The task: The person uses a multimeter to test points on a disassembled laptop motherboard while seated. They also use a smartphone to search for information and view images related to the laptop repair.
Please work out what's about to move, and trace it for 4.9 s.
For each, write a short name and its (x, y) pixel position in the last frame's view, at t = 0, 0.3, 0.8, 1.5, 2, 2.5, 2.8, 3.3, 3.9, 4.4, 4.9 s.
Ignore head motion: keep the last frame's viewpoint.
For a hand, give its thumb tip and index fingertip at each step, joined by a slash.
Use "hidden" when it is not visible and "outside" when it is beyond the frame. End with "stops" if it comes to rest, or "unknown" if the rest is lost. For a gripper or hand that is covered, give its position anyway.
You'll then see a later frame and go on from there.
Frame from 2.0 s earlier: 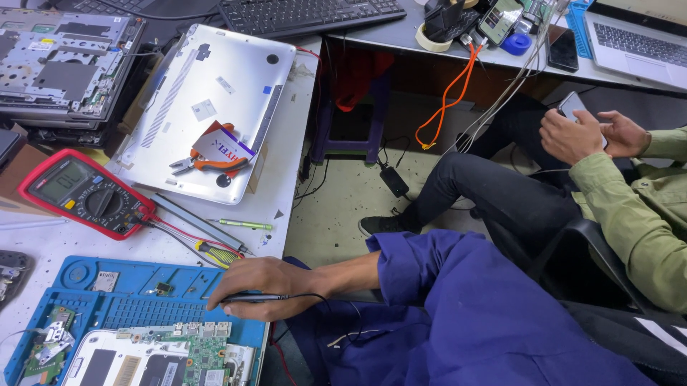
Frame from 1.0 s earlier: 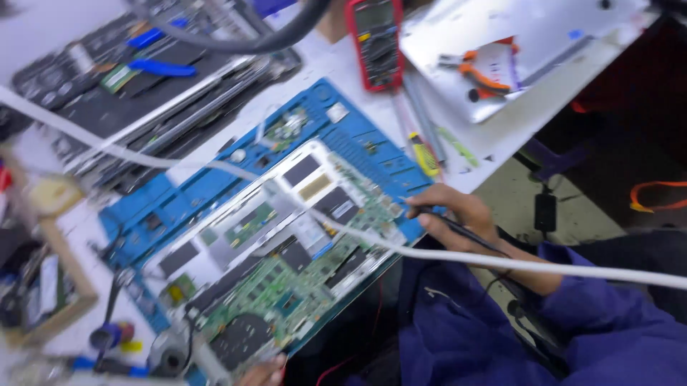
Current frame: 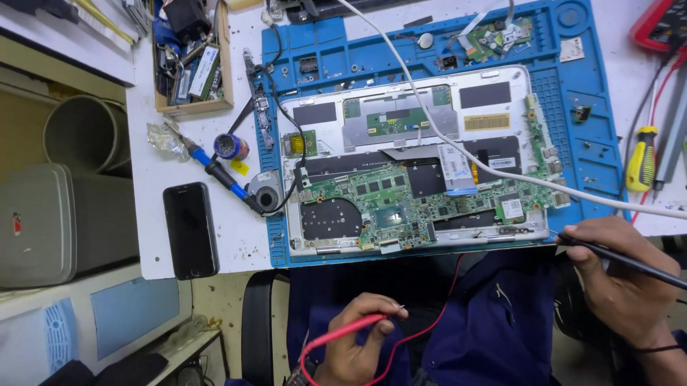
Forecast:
red multimeter probe: (349, 328) (313, 294) (318, 285) (319, 290) (322, 288) (317, 285) (319, 283) (319, 290) (344, 364) (502, 283) (562, 192)
black multimeter probe: (623, 259) (600, 247) (599, 244) (600, 246) (601, 245) (602, 245) (604, 245) (596, 268) (388, 290) (542, 238) (583, 173)
left hand: (388, 321)/(396, 311) (344, 272)/(351, 258) (349, 265)/(352, 248) (345, 258)/(354, 252) (347, 259)/(355, 251) (345, 258)/(352, 250) (344, 258)/(353, 250) (343, 262)/(349, 254) (373, 332)/(377, 321) (220, 288)/(190, 285) (194, 287)/(185, 283)
right hand: (574, 244)/(571, 232) (566, 241)/(564, 227) (562, 239)/(560, 225) (562, 238)/(560, 225) (559, 239)/(561, 223) (562, 237)/(562, 222) (559, 235)/(561, 222) (544, 242)/(543, 230) (401, 327)/(369, 296) (541, 267)/(511, 258) (577, 193)/(562, 194)

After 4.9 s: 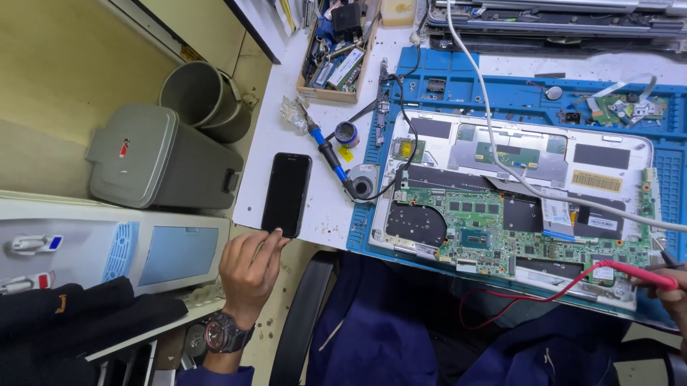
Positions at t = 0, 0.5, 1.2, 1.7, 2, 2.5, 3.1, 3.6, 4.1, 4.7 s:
red multimeter probe: (642, 274) (680, 277) (675, 271) outside outside stops
black multimeter probe: (671, 262) (684, 263) (684, 263) outside outside outside outside outside outside outside
left hand: (284, 238)/(280, 231) (286, 240)/(280, 233) (315, 255)/(271, 178) (318, 253)/(273, 172) (317, 249)/(275, 173) (293, 240)/(264, 176) (299, 242)/(276, 178) (301, 248)/(251, 212) (278, 234)/(269, 232) (290, 239)/(257, 217)
right hand: (660, 279)/(640, 277) (685, 282)/(662, 282) (680, 281)/(653, 270) outside/(665, 274) outside/(668, 274) outside/(667, 274) outside/(668, 273) outside/(673, 278) outside/(665, 270) outside/(670, 271)

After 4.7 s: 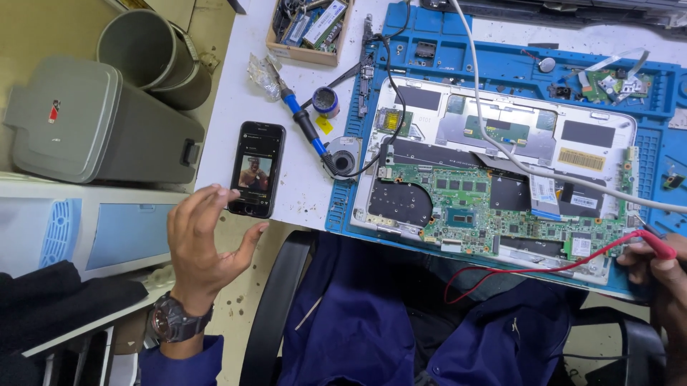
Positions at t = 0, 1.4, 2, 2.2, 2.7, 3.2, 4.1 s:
left hand: (265, 221)/(227, 197) (291, 205)/(248, 141) (288, 201)/(239, 125) (283, 206)/(233, 123) (271, 215)/(222, 129) (274, 216)/(235, 129) (274, 216)/(229, 129)

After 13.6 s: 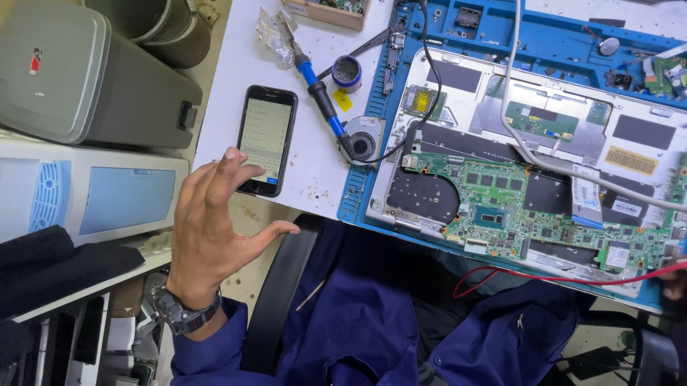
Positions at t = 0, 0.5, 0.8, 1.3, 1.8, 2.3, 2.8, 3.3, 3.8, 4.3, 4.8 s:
red multimeter probe: hidden hidden hidden (637, 348) (444, 376) (445, 314) (465, 298) (395, 289) (230, 178) (225, 171) (233, 159)
black multimeter probe: hidden hidden hidden outside (550, 348) (616, 268) (618, 264) (638, 282) outside outside outside
left hand: (299, 227)/(232, 157) (305, 233)/(248, 156) (308, 234)/(255, 156) (450, 366)/(464, 328) (494, 369)/(514, 354) (474, 318)/(499, 298) (459, 309)/(498, 312) (443, 321)/(446, 276) (308, 206)/(254, 133) (291, 201)/(246, 143) (294, 195)/(255, 120)

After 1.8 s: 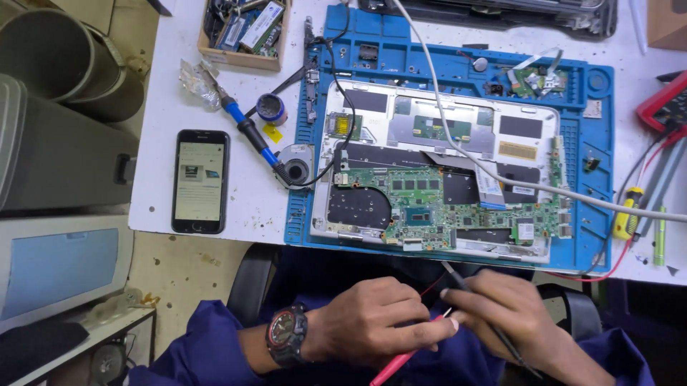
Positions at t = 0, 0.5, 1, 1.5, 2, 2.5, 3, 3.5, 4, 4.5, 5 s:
red multimeter probe: (399, 361) (393, 305) (409, 288) (341, 290) (171, 216) (167, 212) (174, 199) (171, 197) (177, 195) (162, 200) (156, 203)
black multimeter probe: (485, 316) (525, 238) (527, 235) (543, 246) (591, 261) (589, 255) (587, 248) stops
left hand: (439, 343)/(453, 326) (416, 303)/(434, 280) (405, 299)/(437, 294) (385, 309)/(382, 269) (253, 230)/(191, 172) (237, 230)/(186, 183) (239, 224)/(191, 161) (234, 223)/(191, 159) (237, 221)/(195, 158) (230, 227)/(183, 160) (225, 232)/(174, 162)
right hand: (454, 317)/(446, 293) (494, 223)/(501, 210) (497, 221)/(504, 208) (508, 232)/(511, 215) (553, 242)/(553, 218) (551, 240)/(552, 212) (548, 236)/(548, 217) (547, 235)/(548, 218) (550, 237)/(549, 217) stops

